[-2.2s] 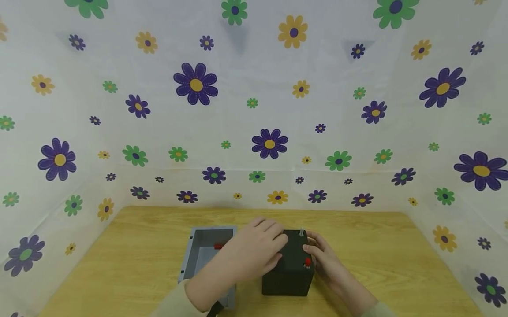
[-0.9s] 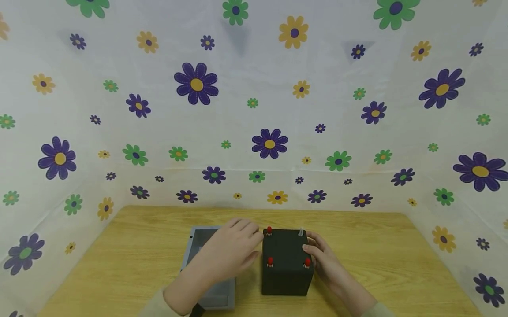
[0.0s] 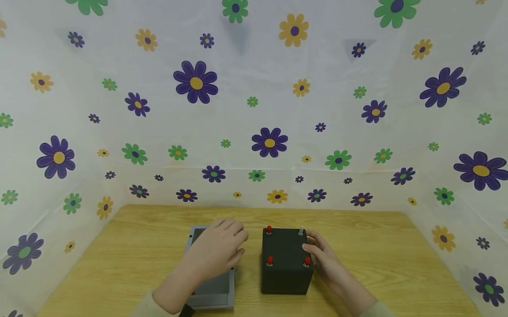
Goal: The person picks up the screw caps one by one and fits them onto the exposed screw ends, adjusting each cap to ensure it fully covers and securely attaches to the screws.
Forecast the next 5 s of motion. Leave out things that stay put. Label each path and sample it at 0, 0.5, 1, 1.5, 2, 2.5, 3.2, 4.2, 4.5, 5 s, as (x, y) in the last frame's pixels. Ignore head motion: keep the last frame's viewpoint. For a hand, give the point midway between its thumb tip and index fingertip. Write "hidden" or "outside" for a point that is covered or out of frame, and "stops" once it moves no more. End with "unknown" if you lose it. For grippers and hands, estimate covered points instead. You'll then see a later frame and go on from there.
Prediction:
left hand: (238, 240) (232, 237) (224, 233) (221, 236) (219, 238) (219, 244) (219, 245) stops

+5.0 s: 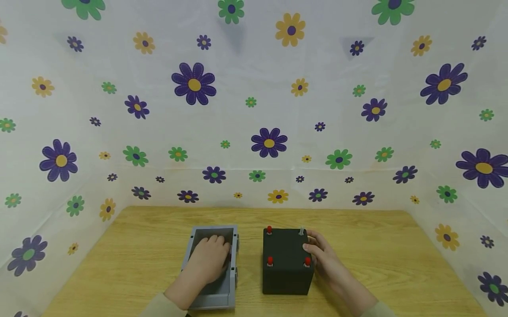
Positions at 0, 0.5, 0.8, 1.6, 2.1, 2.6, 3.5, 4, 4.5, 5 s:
left hand: (220, 248) (217, 248) (218, 248) (219, 246) (219, 248) (219, 247) (222, 241) (224, 235) (225, 231) (225, 228)

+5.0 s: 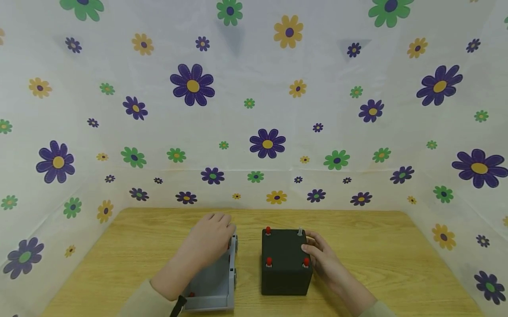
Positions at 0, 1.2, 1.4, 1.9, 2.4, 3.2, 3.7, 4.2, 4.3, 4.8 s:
left hand: (224, 229) (235, 221) (236, 220) (240, 222) (242, 223) (248, 221) (251, 219) (256, 219) (257, 220) (263, 220)

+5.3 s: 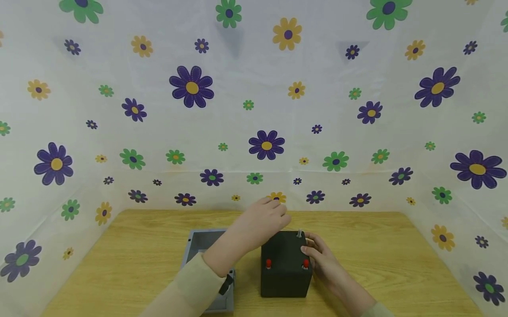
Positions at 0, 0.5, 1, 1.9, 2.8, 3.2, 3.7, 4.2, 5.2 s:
left hand: (272, 219) (276, 221) (282, 221) (289, 221) stops

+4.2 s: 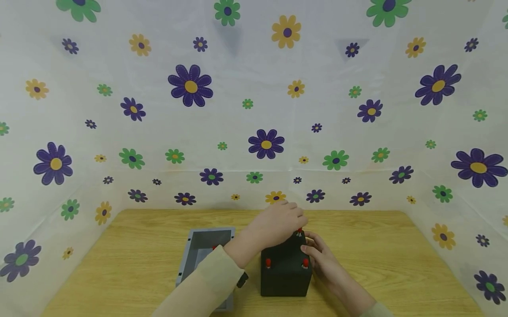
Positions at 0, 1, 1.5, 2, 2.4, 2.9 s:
left hand: (290, 220) (289, 224) (287, 225) (289, 232) (288, 238) (278, 245)

